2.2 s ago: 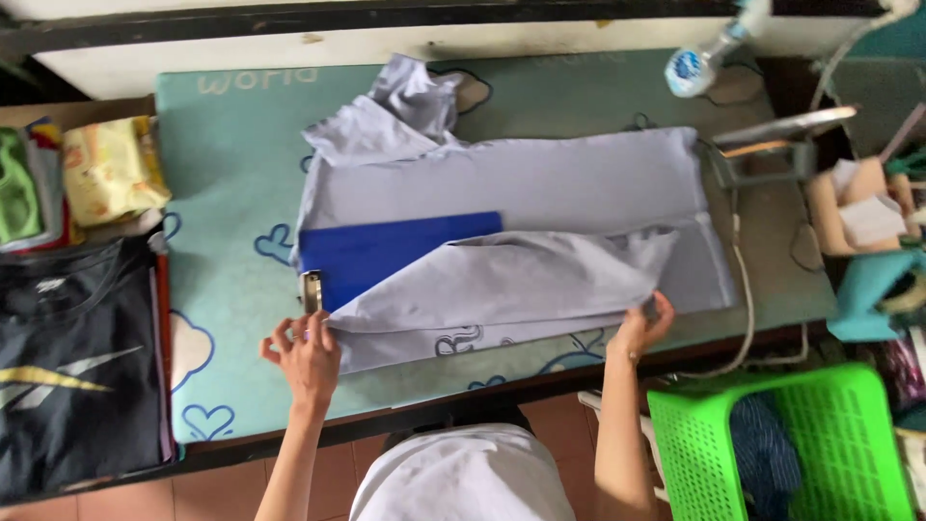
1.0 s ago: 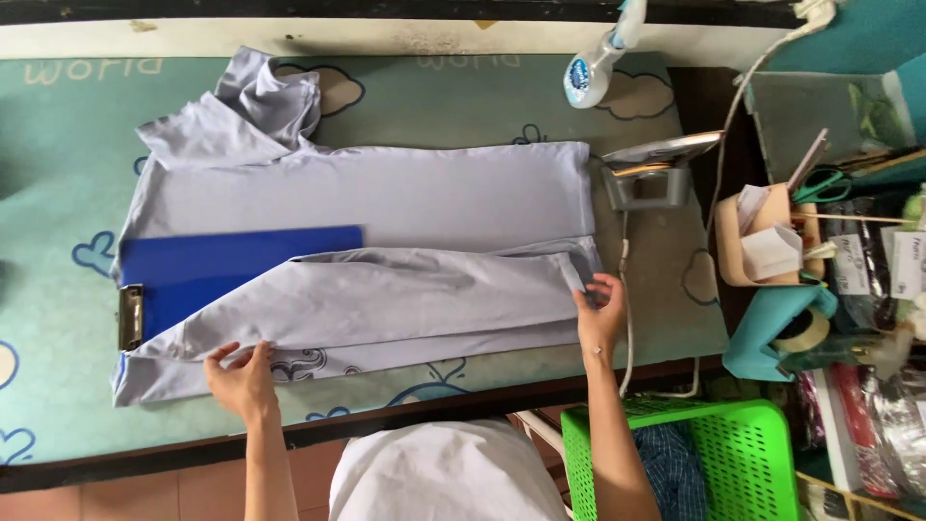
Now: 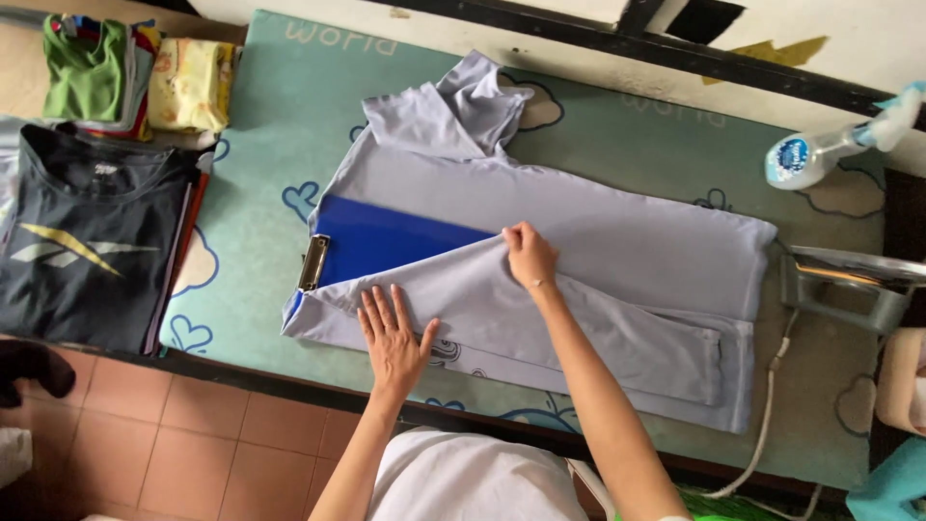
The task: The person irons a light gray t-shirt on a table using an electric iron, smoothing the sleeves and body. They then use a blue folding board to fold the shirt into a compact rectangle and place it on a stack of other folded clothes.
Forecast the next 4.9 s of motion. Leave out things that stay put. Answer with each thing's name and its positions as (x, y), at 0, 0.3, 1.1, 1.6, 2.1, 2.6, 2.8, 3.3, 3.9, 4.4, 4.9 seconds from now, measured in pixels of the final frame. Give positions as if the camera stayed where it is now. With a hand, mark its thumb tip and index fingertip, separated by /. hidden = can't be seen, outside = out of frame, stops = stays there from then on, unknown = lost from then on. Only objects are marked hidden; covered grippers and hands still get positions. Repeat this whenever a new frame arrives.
light gray long-sleeve t-shirt: (535, 275) (533, 274) (526, 272) (533, 273) (524, 268) (527, 272) (530, 272) (534, 275) (530, 276) (522, 277) (519, 304)
left hand: (439, 322)/(393, 287) (436, 313)/(391, 284) (530, 316)/(527, 266) (528, 323)/(533, 295) (555, 338)/(569, 303) (566, 348)/(572, 310) (514, 321)/(509, 280) (363, 297)/(340, 266) (378, 158)/(357, 123) (348, 173)/(344, 174) (355, 267)/(359, 233)
right hand: (505, 229)/(511, 235) (507, 226)/(514, 221) (592, 302)/(604, 297) (527, 321)/(529, 293) (688, 340)/(716, 314) (562, 323)/(568, 297) (612, 334)/(630, 307) (662, 332)/(688, 309) (655, 218)/(664, 186) (684, 280)/(687, 281) (652, 351)/(663, 338)

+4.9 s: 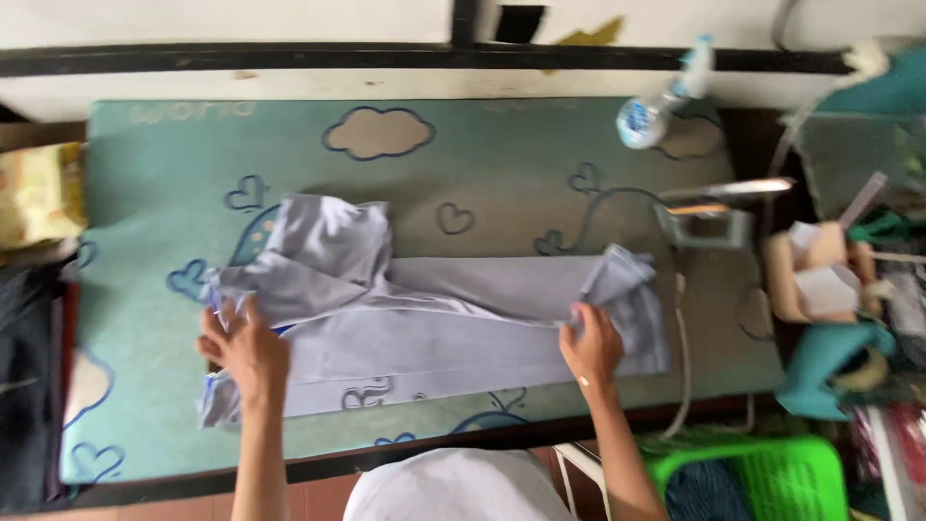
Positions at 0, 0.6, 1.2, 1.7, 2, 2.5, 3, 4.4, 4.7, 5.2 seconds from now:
light gray long-sleeve t-shirt: (434, 321) (431, 325) (430, 322) (432, 323) (430, 323) (368, 341) (375, 348) (408, 339) (429, 332) (425, 331)
left hand: (260, 335)/(254, 300) (419, 337)/(426, 332) (433, 345)/(434, 330) (257, 335)/(240, 323) (234, 319)/(221, 315) (271, 413)/(289, 358) (343, 467)/(319, 471) (317, 361)/(321, 314) (305, 305)/(297, 299) (288, 299)/(281, 291)
right hand: (569, 326)/(573, 312) (617, 332)/(660, 310) (595, 286)/(621, 262) (349, 284)/(351, 272) (284, 285)/(298, 245) (288, 439)/(298, 420) (359, 445)/(358, 389) (588, 325)/(628, 326) (636, 297)/(656, 303) (626, 282)/(641, 285)

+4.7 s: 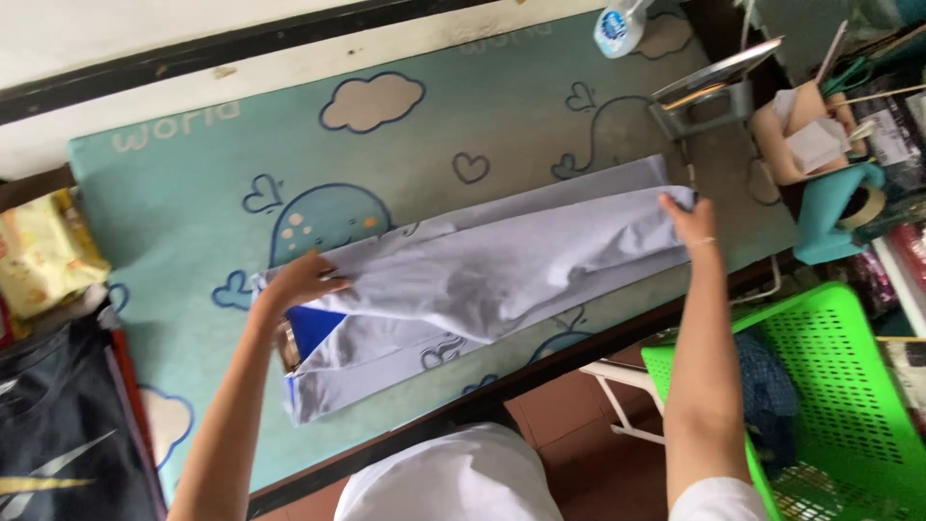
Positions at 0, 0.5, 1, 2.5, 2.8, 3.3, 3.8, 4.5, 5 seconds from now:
light gray long-sleeve t-shirt: (477, 278) (475, 277) (488, 273) (489, 271) (486, 273) (491, 264) (493, 273) (468, 284) (482, 276)
blue clipboard folding board: (314, 330) (314, 330) (314, 330) (314, 330) (314, 330) (314, 330) (313, 316) (273, 342) (35, 414)
left hand: (354, 285)/(340, 284) (332, 286)/(320, 282) (462, 270)/(450, 244) (573, 271)/(561, 227) (538, 261)/(532, 223) (373, 282)/(354, 262) (301, 323)/(266, 315) (184, 360)/(159, 371) outside
right hand: (656, 193)/(673, 195) (644, 181)/(657, 182) (464, 279)/(456, 246) (640, 205)/(662, 184) (592, 216)/(594, 188) (562, 221)/(568, 193) (432, 295)/(422, 258) (314, 343)/(293, 316) (213, 349)/(217, 306)

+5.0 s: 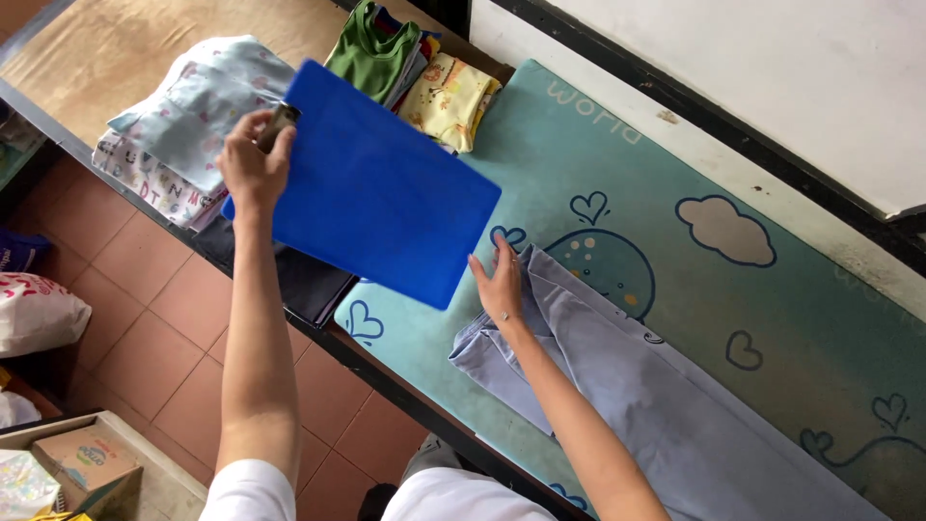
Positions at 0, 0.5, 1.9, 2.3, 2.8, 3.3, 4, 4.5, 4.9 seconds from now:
blue clipboard folding board: (369, 185) (567, 308) (645, 397) outside (724, 473) (753, 483) (716, 469) (716, 466) (747, 489)
left hand: (293, 127)/(275, 114) (492, 263)/(485, 243) (607, 318)/(586, 324) outside outside (774, 456)/(767, 455) (661, 404)/(650, 403) (652, 391)/(645, 394) (682, 431)/(683, 409)
right hand: (468, 258)/(496, 235) (650, 356)/(685, 347) (640, 440)/(665, 421) outside outside outside outside outside outside

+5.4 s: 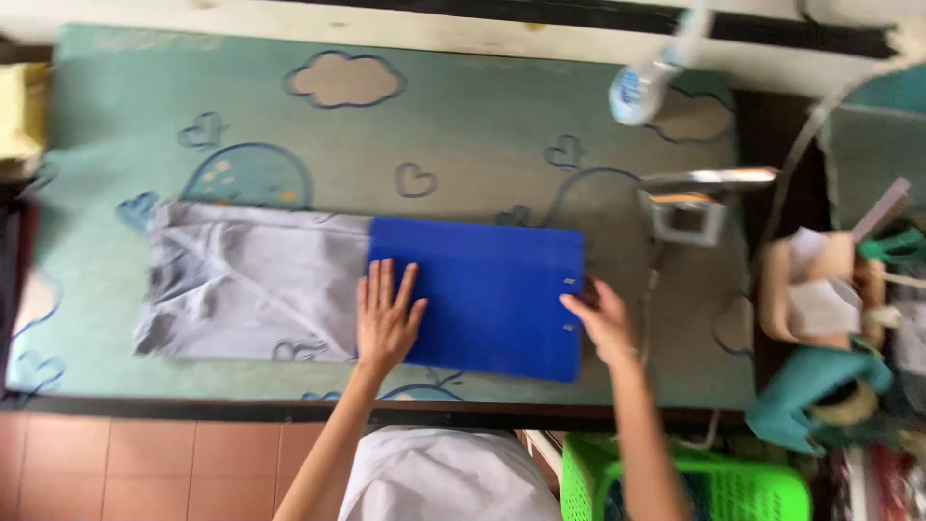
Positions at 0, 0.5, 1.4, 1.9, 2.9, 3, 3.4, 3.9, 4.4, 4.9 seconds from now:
light gray long-sleeve t-shirt: (311, 287) (273, 281) (274, 281) (295, 287) (214, 196) (214, 194) (230, 261) stops
blue clipboard folding board: (473, 297) (296, 295) (210, 352) (247, 354) (211, 226) (197, 262) (130, 267) (156, 254) outside (171, 19)
left hand: (425, 301)/(413, 266) (341, 304)/(336, 267) (147, 256)/(130, 224) (199, 237)/(169, 217) (23, 229)/(29, 226) (50, 268)/(68, 275) (95, 350)/(69, 307) (154, 255)/(157, 263) outside outside
right hand: (559, 298)/(579, 276) (304, 249)/(316, 187) (157, 266)/(137, 234) (345, 253)/(388, 228) (346, 225)/(337, 212) (348, 249)/(334, 245) (367, 312)/(346, 311) (311, 277)/(303, 243) (225, 233)/(221, 209) (333, 77)/(350, 75)

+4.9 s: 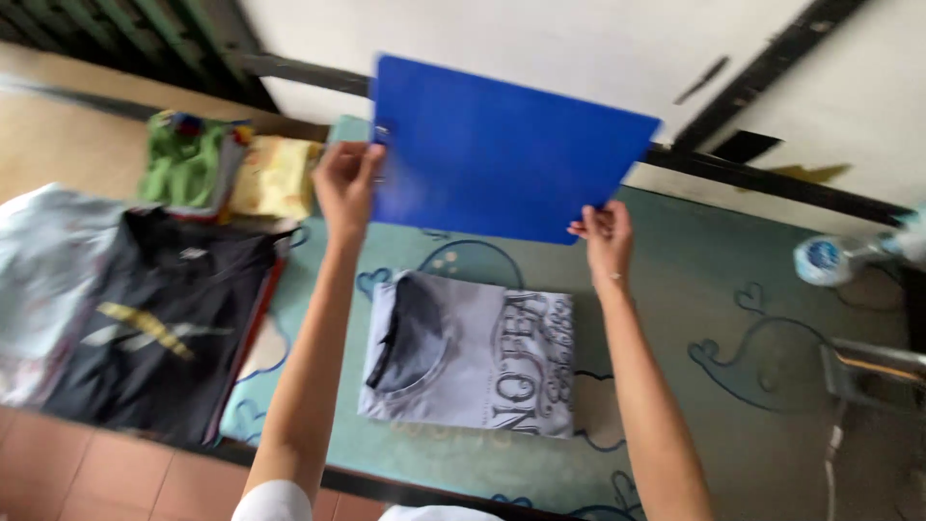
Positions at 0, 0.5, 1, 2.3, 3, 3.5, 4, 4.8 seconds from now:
blue clipboard folding board: (499, 152) (621, 162) (629, 154) stops
left hand: (379, 147)/(374, 154) (519, 145)/(515, 143) (478, 317)/(465, 285) (411, 407)/(394, 403) (417, 411)/(409, 390) (406, 406)/(404, 392) (491, 417)/(491, 406) (398, 387)/(393, 396)
right hand: (589, 207)/(601, 207) (684, 212)/(695, 212) (488, 336)/(494, 309) (425, 285)/(408, 261) (446, 281)/(442, 265) (409, 296)/(420, 289) (485, 301)/(501, 288) (418, 278)/(421, 271)

